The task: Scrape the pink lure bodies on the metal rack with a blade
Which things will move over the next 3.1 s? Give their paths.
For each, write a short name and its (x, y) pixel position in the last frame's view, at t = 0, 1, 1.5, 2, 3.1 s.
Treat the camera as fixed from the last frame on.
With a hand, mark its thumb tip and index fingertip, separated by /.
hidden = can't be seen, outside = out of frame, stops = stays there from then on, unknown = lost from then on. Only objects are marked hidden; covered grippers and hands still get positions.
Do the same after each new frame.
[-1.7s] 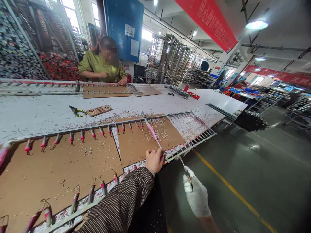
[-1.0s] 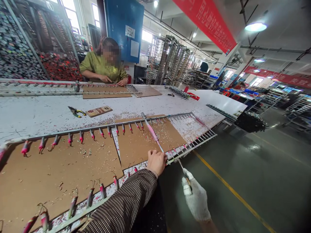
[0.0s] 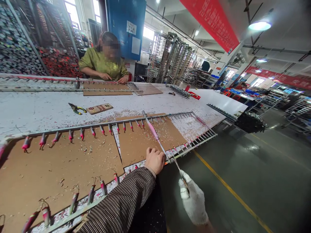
small metal hammer-like tool with a bent head: (180, 173) (183, 173) (190, 168) (177, 173) (181, 193)
left hand: (164, 157)/(163, 160) (164, 158)/(164, 160) (164, 158)/(163, 160) (163, 157)/(163, 159) (163, 151)/(161, 153)
right hand: (183, 181)/(181, 172) (184, 180)/(182, 169) (186, 180)/(186, 169) (183, 181)/(178, 170) (180, 201)/(180, 190)

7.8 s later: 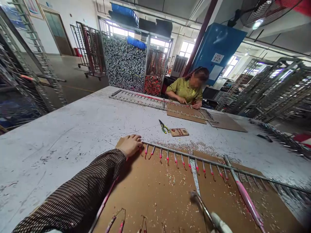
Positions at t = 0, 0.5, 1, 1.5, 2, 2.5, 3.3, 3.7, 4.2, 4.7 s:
small metal hammer-like tool with a bent head: hidden hidden hidden (187, 183) (185, 186) (178, 170) (164, 145) (160, 146) (162, 152) (164, 148)
left hand: (139, 148)/(142, 148) (143, 146)/(142, 145) (142, 146)/(139, 145) (142, 144)/(140, 144) (143, 148)/(142, 147) (146, 147)/(143, 149) (146, 148)/(145, 149) stops

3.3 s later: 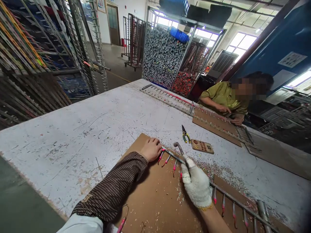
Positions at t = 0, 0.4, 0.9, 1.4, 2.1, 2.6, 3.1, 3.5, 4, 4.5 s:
small metal hammer-like tool with a bent head: (183, 155) (177, 155) (178, 161) (181, 158) (182, 158) (178, 158) (181, 159) (186, 151) (173, 159) (185, 150)

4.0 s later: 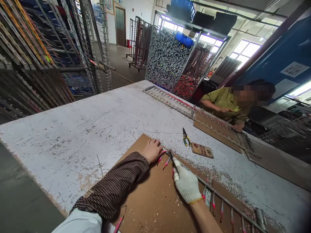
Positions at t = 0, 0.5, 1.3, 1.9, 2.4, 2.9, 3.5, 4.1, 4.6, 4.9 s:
small metal hammer-like tool with a bent head: (173, 161) (186, 153) (176, 159) (186, 153) (173, 162) (173, 162) (174, 161) (184, 153) (173, 159) (182, 155)

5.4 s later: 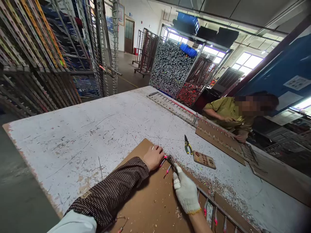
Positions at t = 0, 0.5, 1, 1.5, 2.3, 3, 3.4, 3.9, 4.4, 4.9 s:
small metal hammer-like tool with a bent head: (173, 166) (187, 160) (170, 163) (184, 159) (181, 159) (171, 165) (172, 163) (174, 164) (187, 153) (170, 163)
right hand: (178, 173)/(177, 163) (181, 172)/(184, 162) (177, 173)/(175, 162) (181, 172)/(183, 161) (179, 171)/(181, 160) (174, 171)/(172, 159) (175, 170)/(173, 159) (177, 169)/(176, 159) (180, 169)/(182, 158) (176, 168)/(175, 159)

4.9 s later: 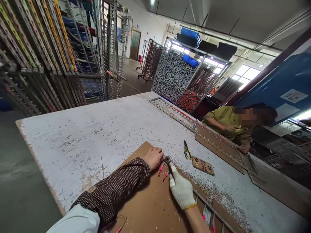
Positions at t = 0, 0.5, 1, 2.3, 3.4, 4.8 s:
small metal hammer-like tool with a bent head: (170, 168) (184, 160) (171, 169) (172, 171) (169, 170) (195, 210)
left hand: (164, 158)/(162, 158) (163, 159)/(162, 158) (163, 159)/(162, 158) (163, 160)/(162, 159) (163, 159)/(162, 158) (157, 159)/(160, 158)
right hand: (176, 174)/(175, 164) (180, 173)/(183, 164) (177, 175)/(178, 165) (175, 177)/(175, 166) (175, 178)/(173, 166) (199, 226)/(197, 212)

